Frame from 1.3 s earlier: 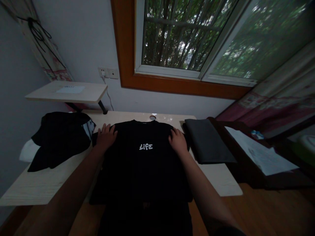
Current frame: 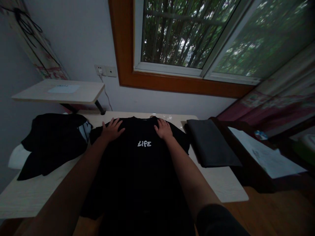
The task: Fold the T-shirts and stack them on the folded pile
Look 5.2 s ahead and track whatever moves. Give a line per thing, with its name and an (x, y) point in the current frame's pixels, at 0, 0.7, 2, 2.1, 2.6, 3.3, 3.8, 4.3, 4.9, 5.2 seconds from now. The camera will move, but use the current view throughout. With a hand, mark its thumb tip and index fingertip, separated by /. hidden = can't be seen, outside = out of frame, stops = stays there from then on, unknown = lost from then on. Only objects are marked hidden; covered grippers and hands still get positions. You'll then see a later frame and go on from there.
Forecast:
black T-shirt with white LIFE print: (140, 161) (140, 159) (140, 161) (140, 161) (140, 157) (141, 157) (143, 163) (141, 158) (142, 154) (140, 153)
left hand: (124, 129)/(122, 122) (123, 128)/(122, 120) (114, 146)/(115, 140) (114, 146)/(115, 138) (115, 138)/(117, 131) (113, 144)/(114, 137) (112, 159)/(111, 154) (118, 142)/(115, 135) (121, 131)/(118, 123) (121, 129)/(119, 122)
right hand: (155, 126)/(158, 120) (156, 125)/(158, 119) (173, 147)/(172, 140) (173, 145)/(172, 138) (170, 134)/(169, 129) (167, 131)/(165, 125) (165, 136)/(163, 130) (165, 133)/(165, 126) (166, 126)/(167, 121) (167, 125)/(167, 120)

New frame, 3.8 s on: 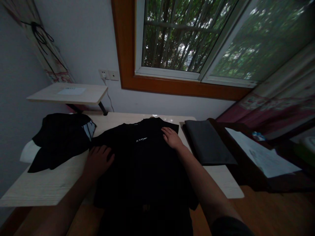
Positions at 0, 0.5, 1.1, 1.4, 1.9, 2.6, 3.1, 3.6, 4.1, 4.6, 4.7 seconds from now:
black T-shirt with white LIFE print: (142, 160) (140, 155) (141, 152) (140, 152) (140, 151) (141, 152) (141, 153) (141, 150) (141, 147) stops
left hand: (113, 155)/(112, 151) (119, 140)/(116, 134) (122, 130)/(120, 123) (122, 128)/(120, 122) (122, 127)/(121, 121) (113, 141)/(116, 137) (116, 143)/(118, 136) (122, 134)/(121, 128) (122, 127)/(121, 121) (120, 128)/(121, 122) (118, 130)/(120, 125)
right hand: (164, 135)/(161, 129) (164, 132)/(164, 126) (165, 126)/(165, 121) (165, 126)/(166, 121) (165, 125)/(166, 120) (168, 134)/(167, 130) (169, 139)/(168, 134) (169, 134)/(168, 128) (167, 129)/(166, 123) (167, 130)/(166, 125) (167, 132)/(166, 126)

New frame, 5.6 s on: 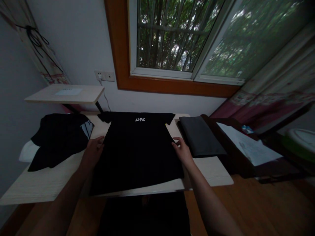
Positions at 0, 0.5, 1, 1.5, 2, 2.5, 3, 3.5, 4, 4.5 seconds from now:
left hand: (104, 145)/(104, 137) (102, 164)/(105, 151) (94, 177)/(102, 168) (108, 161)/(111, 160) (131, 139)/(130, 132) (114, 138)/(113, 132) (113, 141)/(112, 134) (111, 143)/(111, 137) (116, 142)/(116, 137) (115, 134)/(114, 128)
right hand: (173, 143)/(173, 139) (175, 158)/(174, 151) (180, 179)/(179, 175) (171, 156)/(170, 158) (139, 138)/(142, 131) (164, 135)/(165, 129) (165, 136)/(166, 130) (164, 142)/(163, 135) (158, 142)/(157, 136) (159, 133)/(161, 128)

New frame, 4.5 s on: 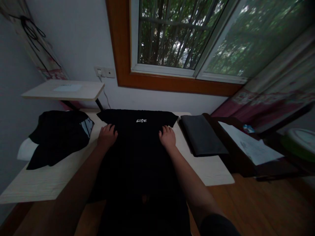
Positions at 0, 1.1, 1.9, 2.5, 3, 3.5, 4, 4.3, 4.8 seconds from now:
black T-shirt with white LIFE print: (139, 148) (138, 142) (139, 146) (140, 150) (140, 151) stops
left hand: (116, 132)/(115, 126) (118, 123)/(115, 118) (114, 133)/(113, 128) (110, 147)/(109, 138) (103, 166)/(110, 151) (102, 165)/(107, 154) (135, 140)/(135, 133) (123, 140)/(123, 133) (110, 143)/(111, 138)
right hand: (161, 132)/(163, 127) (159, 123)/(162, 119) (167, 134)/(169, 129) (175, 152)/(174, 143) (182, 179)/(174, 167) (178, 166)/(182, 171) (140, 145)/(141, 135) (158, 140)/(160, 133) (171, 142)/(171, 138)

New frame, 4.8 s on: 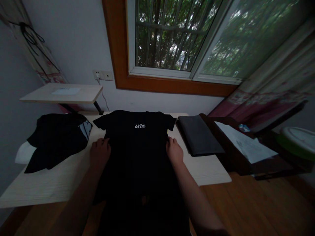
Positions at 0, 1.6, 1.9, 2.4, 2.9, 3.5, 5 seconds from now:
black T-shirt with white LIFE print: (137, 153) (132, 163) stops
left hand: (109, 145)/(109, 139) (88, 172)/(90, 168) (100, 152)/(100, 151) (125, 131)/(131, 128) (124, 130)/(123, 127) (123, 126)/(121, 123) (131, 136)/(134, 131)
right hand: (168, 143)/(169, 138) (169, 163)/(163, 155) (164, 146)/(161, 146) (149, 129)/(142, 127) (148, 128)/(146, 126) (145, 126)/(145, 121) (175, 131)/(177, 129)

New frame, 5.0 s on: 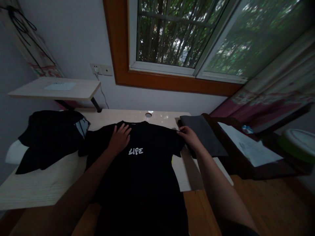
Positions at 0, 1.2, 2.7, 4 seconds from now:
left hand: (130, 136)/(133, 130) (151, 132)/(154, 131) (140, 141)/(144, 136) (130, 142)/(131, 133)
right hand: (177, 132)/(179, 130) (169, 148)/(168, 143) (159, 160)/(157, 158) (148, 135)/(151, 128)

